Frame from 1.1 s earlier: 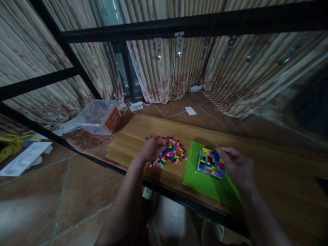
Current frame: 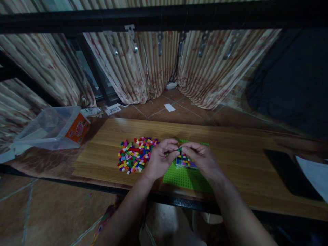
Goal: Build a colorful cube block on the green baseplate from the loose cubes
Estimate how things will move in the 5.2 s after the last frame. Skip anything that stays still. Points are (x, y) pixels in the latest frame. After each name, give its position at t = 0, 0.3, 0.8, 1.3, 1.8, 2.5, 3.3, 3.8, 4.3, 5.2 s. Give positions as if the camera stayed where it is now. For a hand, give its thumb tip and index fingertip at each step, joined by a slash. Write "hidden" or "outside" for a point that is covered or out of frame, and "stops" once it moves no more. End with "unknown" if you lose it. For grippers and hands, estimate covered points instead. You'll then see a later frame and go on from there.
dark green cube: (180, 150) (188, 147) (182, 153) (182, 153) hidden hidden hidden hidden hidden hidden
left hand: (180, 152)/(178, 144) (172, 150)/(172, 144) (174, 154)/(178, 149) (175, 156)/(179, 152) (175, 156)/(180, 151) (175, 156)/(180, 150) (179, 152)/(178, 142) (169, 151)/(173, 144) (173, 155)/(181, 146) (153, 152)/(159, 149)
right hand: (182, 148)/(180, 150) (189, 146)/(188, 146) (183, 150)/(183, 149) (183, 150)/(186, 149) (188, 144)/(186, 144) (181, 147)/(180, 145) (179, 150)/(176, 149) (189, 152)/(188, 152) (185, 149)/(185, 144) (186, 149)/(186, 143)

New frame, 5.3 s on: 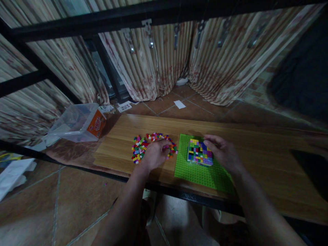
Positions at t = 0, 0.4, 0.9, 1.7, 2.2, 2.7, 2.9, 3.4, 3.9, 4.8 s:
green cube: hidden hidden (191, 145) (199, 140) hidden hidden hidden hidden hidden hidden
left hand: (168, 150)/(173, 147) (176, 151)/(178, 154) (194, 146)/(192, 145) (190, 144)/(191, 139) (191, 147)/(194, 140) (185, 145)/(188, 140) (171, 140)/(175, 138) (175, 149)/(176, 148) (186, 143)/(187, 141) (190, 145)/(190, 137)
right hand: (204, 142)/(202, 137) (207, 140)/(205, 137) (193, 147)/(189, 143) (202, 139)/(198, 139) (200, 141)/(197, 141) (199, 142)/(197, 142) (201, 142)/(199, 140) (204, 140)/(201, 139) (199, 141)/(194, 138) (203, 143)/(201, 143)

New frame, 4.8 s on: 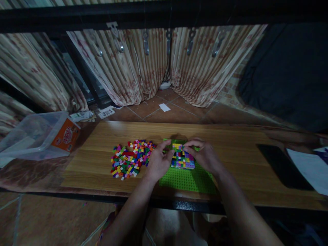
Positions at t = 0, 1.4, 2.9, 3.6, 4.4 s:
left hand: (173, 152)/(173, 142) (177, 157)/(176, 143) (161, 153)/(164, 153) (171, 151)/(173, 144) (173, 155)/(177, 144)
right hand: (185, 147)/(183, 148) (181, 150)/(181, 146) (187, 143)/(185, 141) (185, 146)/(182, 145) (183, 148)/(183, 149)

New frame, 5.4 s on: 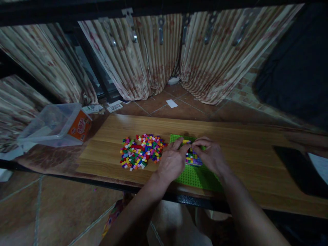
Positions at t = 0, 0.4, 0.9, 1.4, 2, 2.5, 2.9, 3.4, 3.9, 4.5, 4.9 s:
yellow cube: hidden hidden hidden hidden (180, 148) (185, 147) (190, 146) (192, 149) (189, 149) hidden hidden
left hand: (184, 154)/(191, 146) (176, 149)/(182, 141) (153, 156)/(160, 156) (156, 154)/(160, 156) (181, 151)/(181, 150) (185, 149)/(183, 145) (183, 146)/(182, 142) (177, 148)/(179, 143) (178, 150)/(181, 146) (178, 152)/(184, 143) (177, 151)/(183, 143)
right hand: (193, 146)/(191, 148) (194, 144)/(193, 146) (193, 144)/(191, 145) (193, 143)/(192, 144) (185, 149)/(181, 146) (186, 150)/(183, 148) (191, 148)/(185, 145) (193, 149)/(190, 148) (189, 149)/(190, 147) stops

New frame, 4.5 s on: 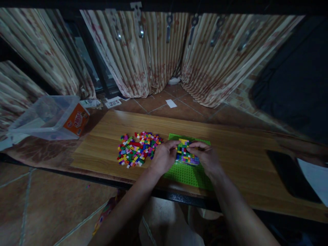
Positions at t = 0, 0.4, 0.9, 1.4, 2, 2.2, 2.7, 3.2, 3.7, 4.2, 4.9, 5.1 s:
left hand: (176, 150)/(183, 143) (176, 150)/(182, 143) (176, 148)/(178, 144) (178, 148)/(181, 149) (181, 148)/(180, 148) (181, 147)/(180, 149) (183, 149)/(178, 146) (181, 143)/(178, 146) (182, 145)/(180, 145) (163, 139)/(165, 140) (134, 144)/(138, 144) (135, 143)/(139, 144)
right hand: (187, 148)/(189, 147) (187, 148)/(188, 147) (190, 145)/(191, 146) (190, 145)/(190, 146) (190, 146)/(190, 146) (190, 146)/(190, 146) (190, 146)/(189, 146) (189, 146)/(189, 146) (190, 147)/(189, 147) (189, 149)/(190, 148) (190, 147)/(190, 147) (197, 142)/(196, 142)

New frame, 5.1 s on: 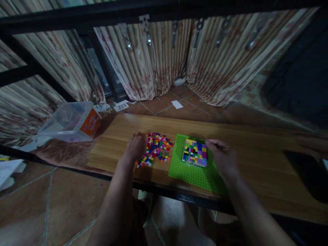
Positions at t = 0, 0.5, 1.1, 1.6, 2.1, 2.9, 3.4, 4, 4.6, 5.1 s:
orange cube: hidden hidden hidden (187, 141) (182, 142) (182, 144) (171, 142) (176, 145) stops
yellow cube: hidden hidden hidden hidden hidden (193, 144) (191, 149) (189, 149) (189, 150) hidden
right hand: (206, 141)/(205, 143) (206, 141)/(206, 142) (206, 141)/(205, 142) (190, 145)/(189, 143) (195, 143)/(194, 142) (194, 144)/(192, 143) (193, 149)/(192, 148) (190, 147)/(190, 147) (191, 149)/(189, 149) (189, 150)/(188, 148)

